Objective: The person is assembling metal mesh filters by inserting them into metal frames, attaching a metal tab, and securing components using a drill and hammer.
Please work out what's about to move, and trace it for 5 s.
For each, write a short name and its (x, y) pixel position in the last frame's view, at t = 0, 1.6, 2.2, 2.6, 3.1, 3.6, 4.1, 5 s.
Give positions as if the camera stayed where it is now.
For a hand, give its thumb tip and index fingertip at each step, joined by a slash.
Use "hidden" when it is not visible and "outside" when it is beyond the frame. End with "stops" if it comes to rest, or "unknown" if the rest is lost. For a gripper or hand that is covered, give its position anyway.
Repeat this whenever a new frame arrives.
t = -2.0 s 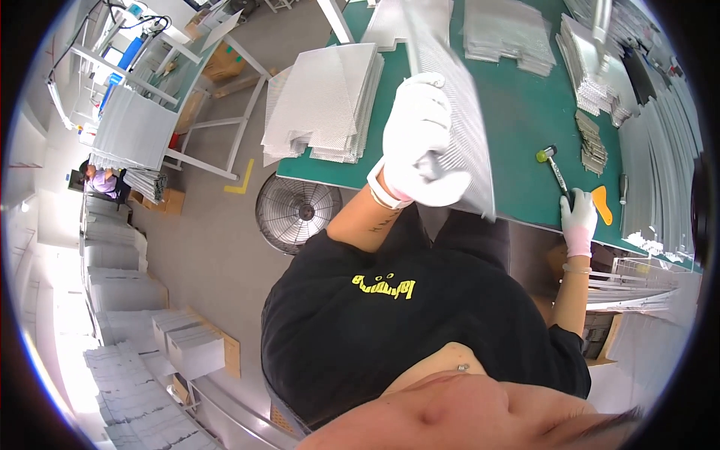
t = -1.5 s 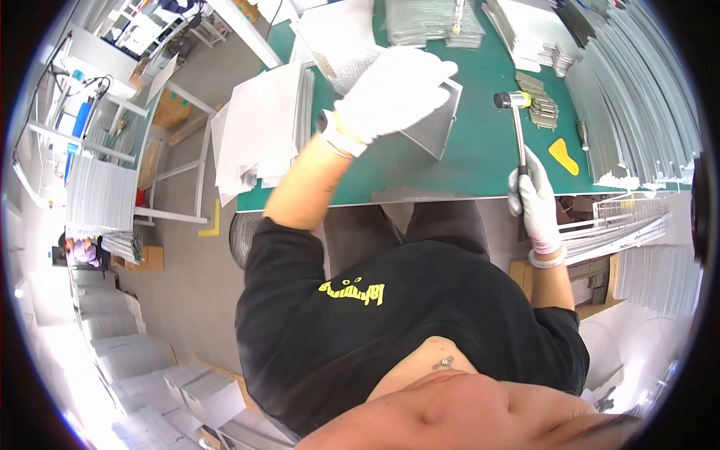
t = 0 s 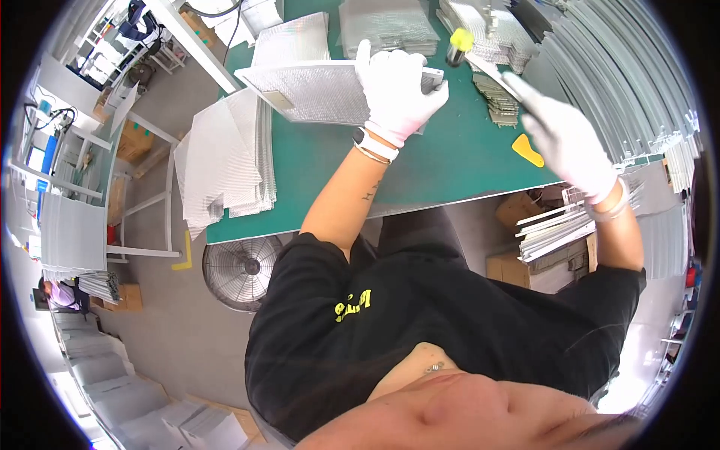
hammer with yellow-green tip: (501, 81) (484, 146) stops
fine notched mesh sheet: hidden (221, 152) (221, 152) (227, 148) (357, 147) (367, 143) (367, 143) (372, 156)
silver notched mesh sheet: (292, 39) (292, 39) (292, 39) (292, 39) (292, 39) (292, 39) (288, 46) (361, 132)
left hand: (443, 83)/(423, 64) (263, 168)/(236, 149) (258, 185)/(234, 173) (216, 165)/(208, 154) (430, 186)/(416, 182) (272, 81)/(259, 83) (257, 39)/(235, 43) (352, 216)/(308, 189)

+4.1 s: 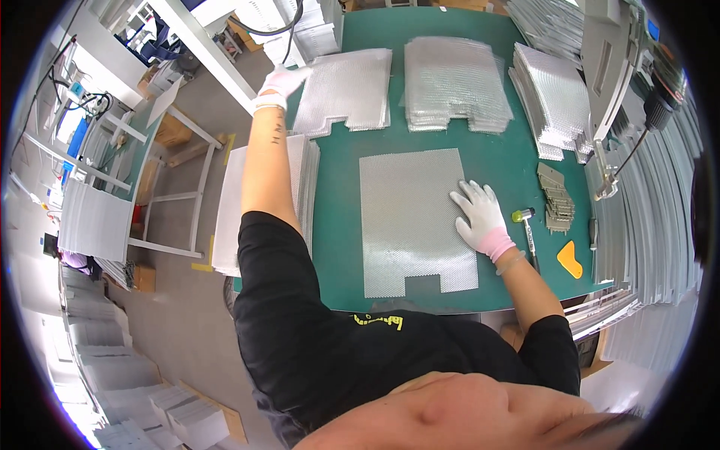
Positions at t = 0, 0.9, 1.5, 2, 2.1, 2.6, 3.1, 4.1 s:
fine notched mesh sheet: (416, 220) (415, 236) (468, 220) (458, 215) (462, 212) (461, 216) (459, 218) (452, 216)
fine notched mesh sheet: hidden hidden (396, 240) (397, 228) (394, 232) (278, 224) (262, 205) (229, 180)
silver notched mesh sheet: (344, 90) (411, 218) (429, 221) stops
left hand: (310, 74)/(285, 71) (383, 302)/(345, 268) (324, 290)/(325, 265) (337, 288)/(338, 272) (330, 288)/(331, 272) (210, 272)/(205, 252) (224, 250)/(199, 241) (201, 227)/(197, 210)
right hand: (461, 219)/(456, 193) (478, 222)/(472, 211) (517, 209)/(509, 193) (511, 205)/(509, 182) (518, 202)/(521, 177) (516, 216)/(520, 186) (518, 214)/(515, 193) (500, 198)/(494, 177)

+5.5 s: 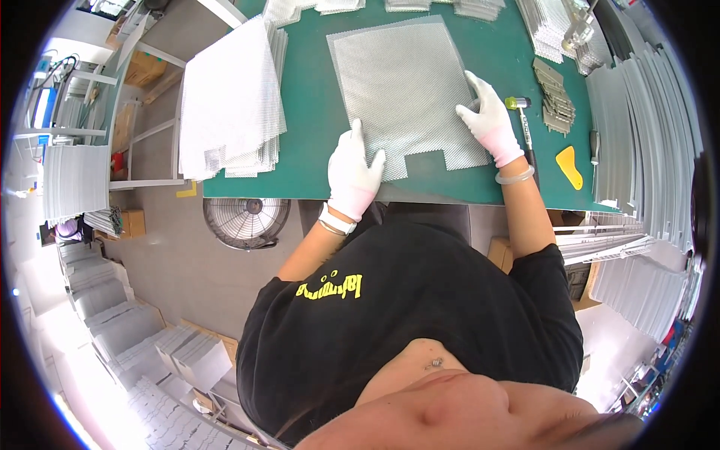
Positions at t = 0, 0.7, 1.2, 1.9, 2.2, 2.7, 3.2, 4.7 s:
fine notched mesh sheet: (231, 99) (231, 99) (231, 99) (231, 99) (231, 99) (231, 99) (231, 99) (232, 69)
coarse gray notched mesh sheet: outside outside outside outside (419, 51) (406, 103) (404, 101) (387, 118)
left hand: (382, 152)/(356, 120) (382, 152)/(358, 120) (368, 148)/(360, 114) (370, 141)/(361, 121) (339, 132)/(322, 101) (373, 138)/(348, 98) (372, 139)/(353, 105) (221, 175)/(248, 132)
right hand: (461, 108)/(468, 72) (459, 109)/(462, 84) outside outside (507, 71)/(504, 49) (463, 133)/(469, 109) (454, 137)/(462, 111) (373, 53)/(368, 15)

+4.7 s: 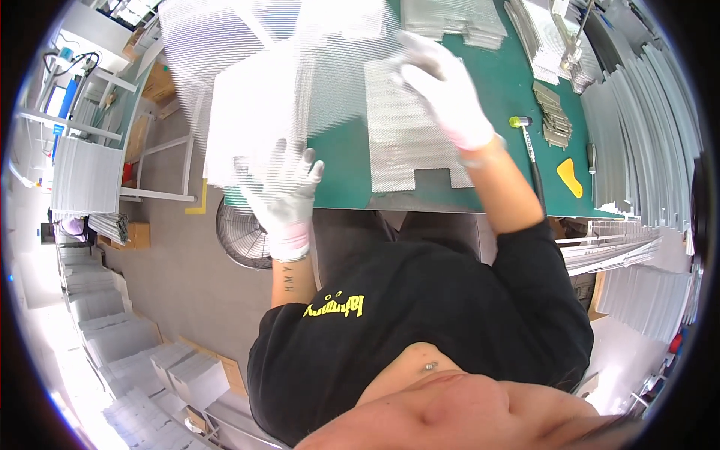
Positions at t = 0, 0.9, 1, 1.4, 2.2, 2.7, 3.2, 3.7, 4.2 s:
fine notched mesh sheet: (281, 73) (423, 119) (424, 117) (428, 117) (440, 112) (440, 112) (440, 112) (440, 112) hidden
shiny notched mesh panel: (551, 39) (551, 39) (551, 39) (551, 39) (551, 39) (571, 26) (552, 22) (459, 70) (427, 114)
left hand: (254, 175)/(281, 138) (388, 156)/(373, 124) (387, 156)/(372, 125) (389, 156)/(374, 124) (390, 151)/(379, 124) (393, 138)/(390, 120) (475, 103)/(482, 104) (412, 115)/(408, 93) (402, 159)/(375, 121)
right hand: (404, 72)/(398, 40) (471, 156)/(474, 135) (471, 157)/(473, 137) (472, 155)/(475, 137) (548, 30)/(563, 35) (576, 28)/(596, 29) (563, 37)/(585, 42) (510, 139)/(548, 107) (478, 157)/(497, 118)

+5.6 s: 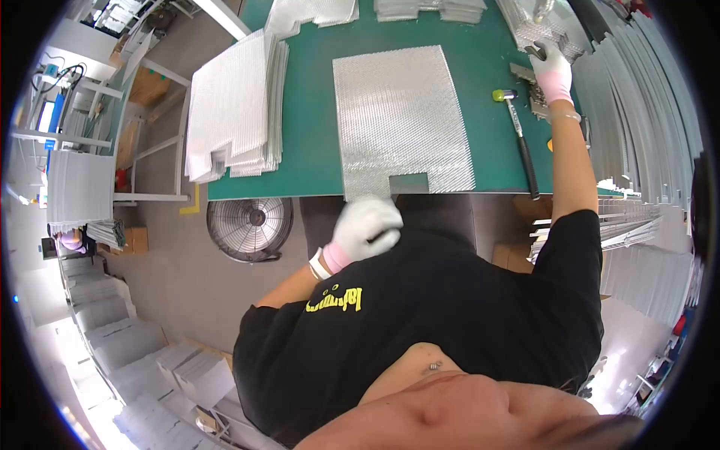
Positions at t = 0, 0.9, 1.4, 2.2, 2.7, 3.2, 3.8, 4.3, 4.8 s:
shiny notched mesh panel: (402, 120) (402, 120) (402, 120) (402, 132) (400, 131) (400, 131) (409, 150) (408, 150) (402, 106)
olive-gray metal tab: hidden (406, 233) (406, 229) (417, 207) (414, 205) (412, 204) (453, 217) (442, 211) (397, 159)
left hand: (394, 232)/(397, 215) (352, 201)/(356, 195) (362, 204)/(371, 201) (391, 200)/(395, 199) (400, 202)/(407, 207) (396, 202)/(410, 207) (448, 200)/(457, 165) (438, 197)/(450, 168) (419, 232)/(440, 222)
right hand: (533, 54)/(536, 40) (406, 228)/(406, 198) (406, 228)/(409, 201) (423, 203)/(424, 199) (424, 201)/(421, 199) (437, 197)/(430, 200) (465, 205)/(453, 197) (448, 193)/(438, 194) (528, 222)/(528, 219)

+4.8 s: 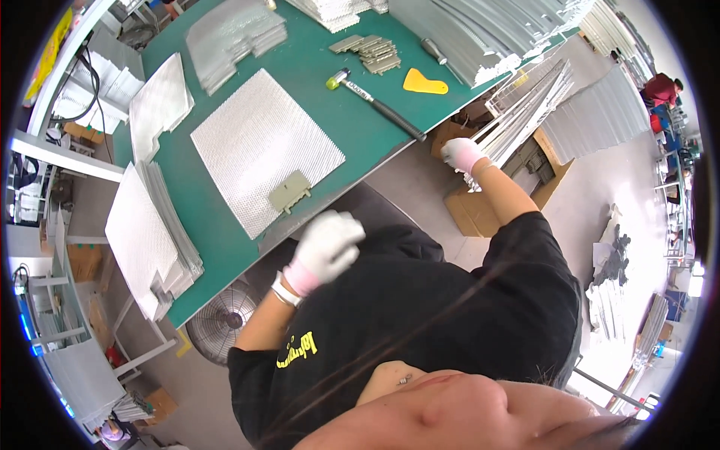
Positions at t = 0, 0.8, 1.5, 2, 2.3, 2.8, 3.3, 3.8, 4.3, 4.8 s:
shiny notched mesh panel: (266, 150) (266, 150) (266, 150) (250, 129) (250, 130) (249, 128) (251, 127) (229, 128) (141, 170) (111, 45)
olive-gray metal tab: (289, 191) (289, 191) (289, 191) (266, 165) (268, 165) (271, 164) (281, 161) (270, 169) (216, 248) (162, 148)
bendable metal frame strip: (512, 121) (364, 258) (397, 211) (386, 216) (389, 220) (387, 219) (393, 188) (376, 198) (337, 207) (312, 152)
left hand: (347, 244)/(357, 222) (199, 318)/(239, 296) (336, 224)/(341, 209) (302, 135)/(309, 127) (304, 132)/(306, 124) (307, 131)/(309, 121) (255, 207)/(247, 192) (221, 225)/(203, 205) (168, 303)/(155, 273) (109, 207)/(110, 199)
right hand: (448, 162)/(447, 160) (549, 95)/(534, 100) (338, 123)/(333, 144) (348, 167)/(337, 139) (351, 172)/(343, 144) (352, 172)/(344, 146) (310, 125)/(312, 125) (311, 131)/(309, 129) (267, 190)/(249, 165) (215, 95)/(220, 74)

